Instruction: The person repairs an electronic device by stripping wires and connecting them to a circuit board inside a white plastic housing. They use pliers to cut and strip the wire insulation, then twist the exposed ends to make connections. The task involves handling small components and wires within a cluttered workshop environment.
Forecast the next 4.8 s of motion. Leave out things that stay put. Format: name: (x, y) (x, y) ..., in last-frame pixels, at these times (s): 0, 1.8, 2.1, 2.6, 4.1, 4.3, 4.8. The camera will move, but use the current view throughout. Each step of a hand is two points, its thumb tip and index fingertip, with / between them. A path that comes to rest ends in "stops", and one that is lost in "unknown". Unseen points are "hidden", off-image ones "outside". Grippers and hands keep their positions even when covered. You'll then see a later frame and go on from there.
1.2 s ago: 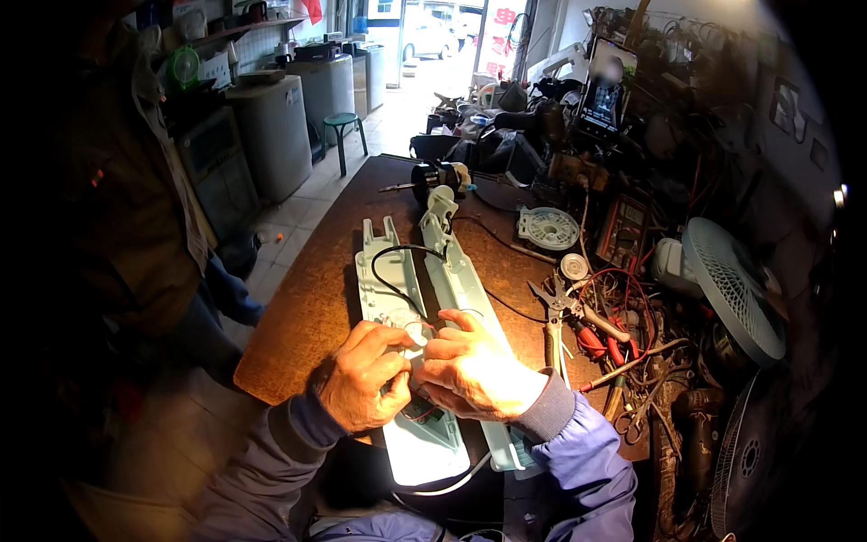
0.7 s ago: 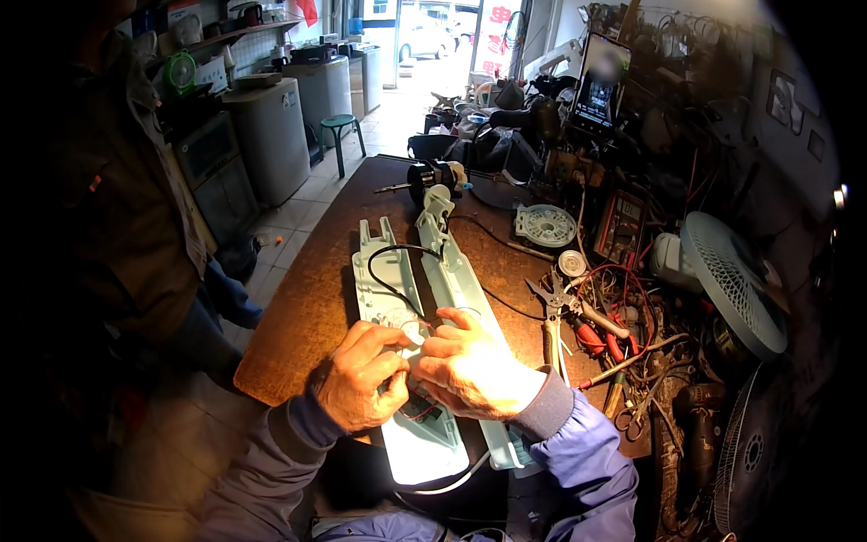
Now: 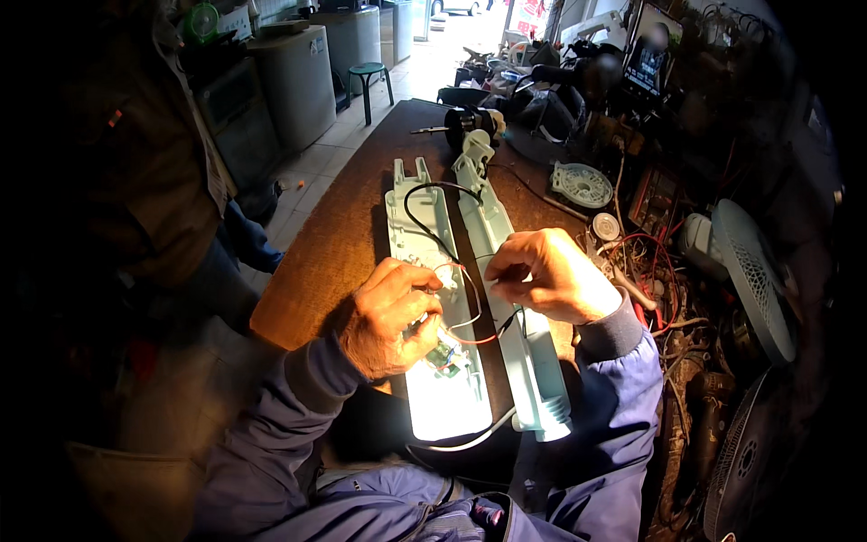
thin red, white and black wires: (469, 298) (448, 290) (441, 288) (445, 279) (454, 284) (456, 285) (458, 292)
left hand: (425, 317)/(434, 307) (439, 306)/(435, 305) (436, 308)/(432, 308) (447, 290)/(444, 285) (455, 288)/(454, 291) (454, 289)/(455, 290) (454, 301)/(447, 304)
right hand: (502, 289)/(493, 278) (467, 290)/(458, 269) (456, 287)/(450, 272) (464, 275)/(455, 262) (477, 280)/(463, 266) (473, 280)/(465, 269) (474, 283)/(468, 275)

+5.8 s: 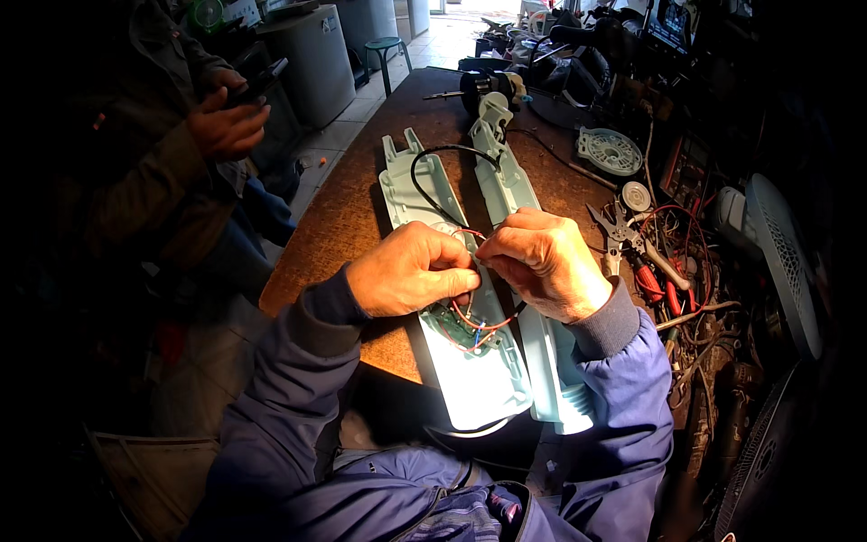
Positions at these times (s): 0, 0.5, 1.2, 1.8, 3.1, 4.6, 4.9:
white plastic housing half with circuit board: (454, 298) (447, 260) (447, 250) (449, 239) (458, 297) (454, 287) (469, 311)
left hand: (475, 288)/(463, 295) (469, 305)/(462, 293) (462, 305)/(454, 295) (476, 279)/(474, 274) (480, 285)/(471, 292) (460, 311)/(470, 288) (462, 308)/(468, 287)

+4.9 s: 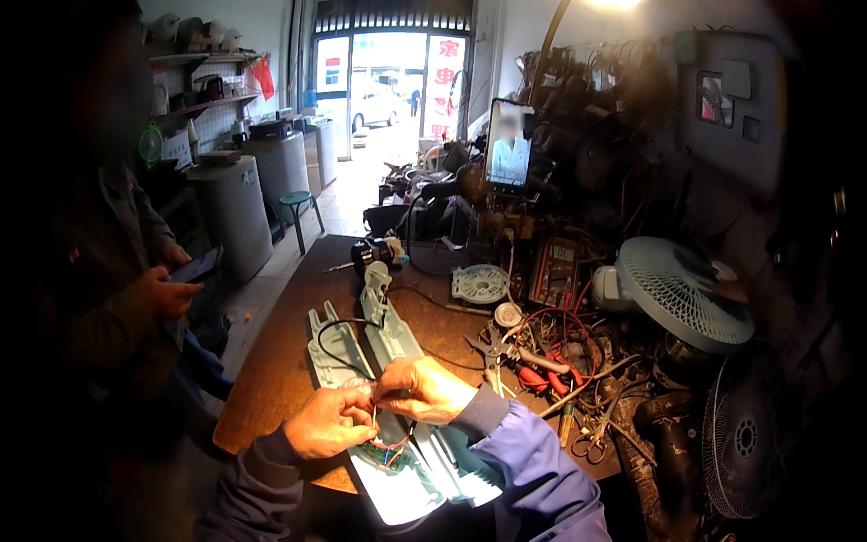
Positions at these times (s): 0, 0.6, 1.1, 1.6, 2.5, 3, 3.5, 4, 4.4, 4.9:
left hand: (375, 433)/(377, 417) (376, 429)/(380, 414) (380, 413)/(386, 415) (384, 417)/(386, 416) (387, 421)/(385, 425) (387, 421)/(388, 429) (389, 421)/(387, 433) (388, 422)/(388, 432) (387, 434)/(387, 428) (382, 432)/(377, 431)

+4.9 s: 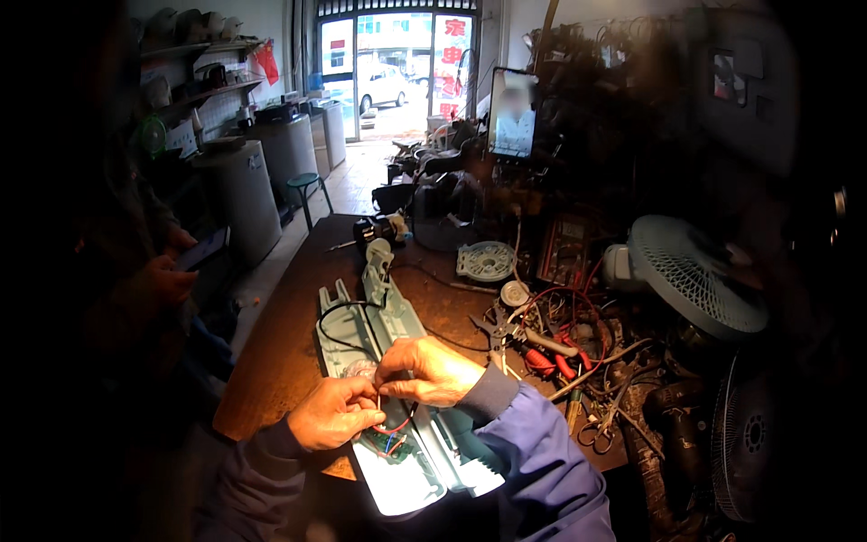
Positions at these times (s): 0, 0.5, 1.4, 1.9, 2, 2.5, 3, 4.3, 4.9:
thin red, white and black wires: (379, 400) (385, 398) (386, 399) (390, 400) (390, 400) (394, 398) (392, 406) stops
left hand: (381, 417)/(376, 415) (382, 398)/(386, 406) (386, 402)/(388, 412) (385, 415)/(391, 406) (385, 418)/(391, 405) (388, 422)/(389, 410) (390, 419)/(391, 413) (393, 409)/(399, 415) (394, 422)/(399, 411)
right hand: (386, 393)/(380, 384) (389, 393)/(383, 384) (394, 394)/(388, 385) (402, 394)/(393, 386) (403, 393)/(393, 386) (404, 394)/(393, 387) (396, 400)/(392, 393) (402, 397)/(396, 389) (406, 397)/(398, 392)

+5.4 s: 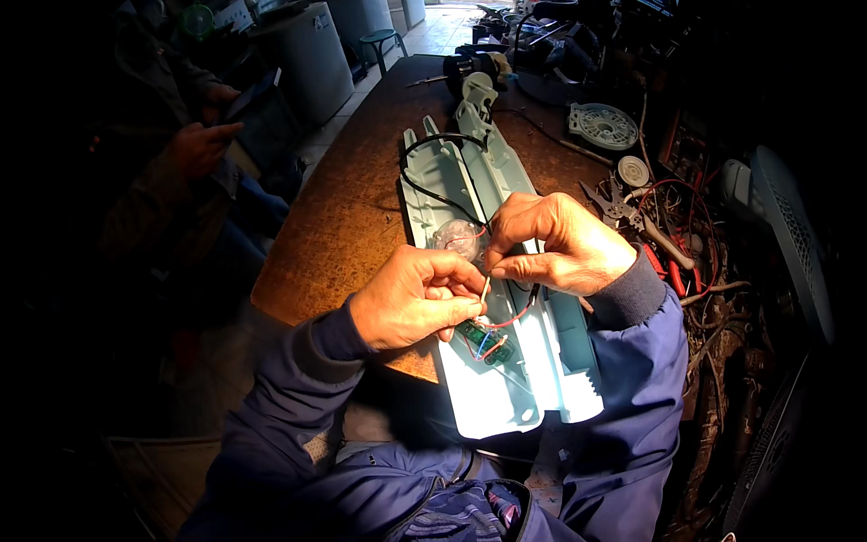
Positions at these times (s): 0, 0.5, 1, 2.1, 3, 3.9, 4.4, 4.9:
thin red, white and black wires: (488, 285) (484, 285) (489, 281) (488, 281) (490, 281) (491, 280) (509, 256) (509, 257)
left hand: (479, 307)/(486, 293) (476, 305)/(483, 295) (484, 278)/(490, 294) (483, 287)/(487, 295) (484, 296)/(487, 302) (451, 156)/(451, 148) (493, 180)/(486, 179) (499, 187)/(492, 183)
right hand: (501, 276)/(490, 267) (498, 279)/(491, 270) (500, 277)/(493, 266) (494, 275)/(490, 264) (501, 276)/(491, 265) (542, 195)/(540, 202) (562, 176)/(561, 186) (556, 183)/(559, 194)

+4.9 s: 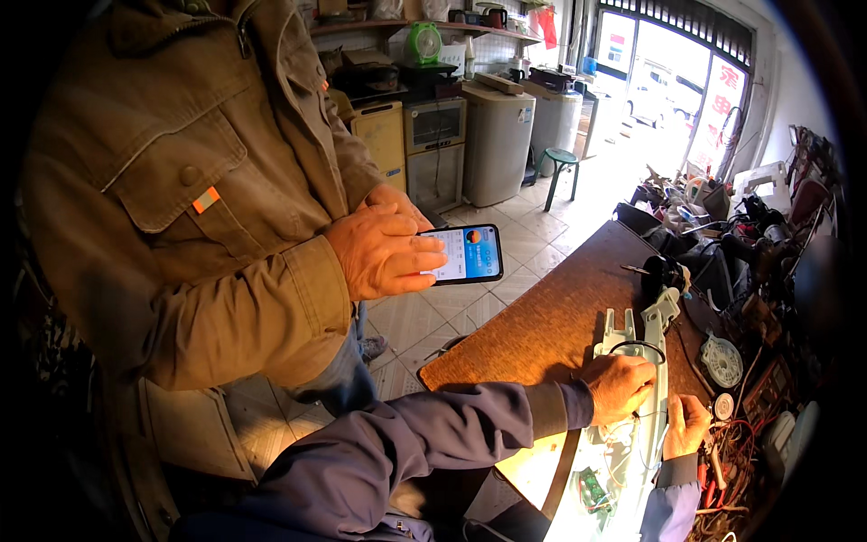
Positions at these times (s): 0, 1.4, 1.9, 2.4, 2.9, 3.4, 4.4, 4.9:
thin red, white and black wires: (627, 442) (625, 447) (628, 430) (627, 433) (631, 440) (632, 434) (638, 428) (636, 426)
left hand: (648, 389)/(644, 382) (642, 397)/(646, 386) (637, 391)/(638, 387) (641, 388)/(640, 384) (640, 438)/(666, 401) (641, 421)/(655, 406) (640, 410)/(646, 404) (637, 415)/(644, 408)
right hand: (675, 397)/(671, 405) (672, 401)/(668, 400) (670, 425)/(670, 427) (627, 479)/(635, 456) (653, 426)/(651, 418) (654, 419)/(653, 412) (688, 409)/(687, 401) (651, 425)/(662, 399)

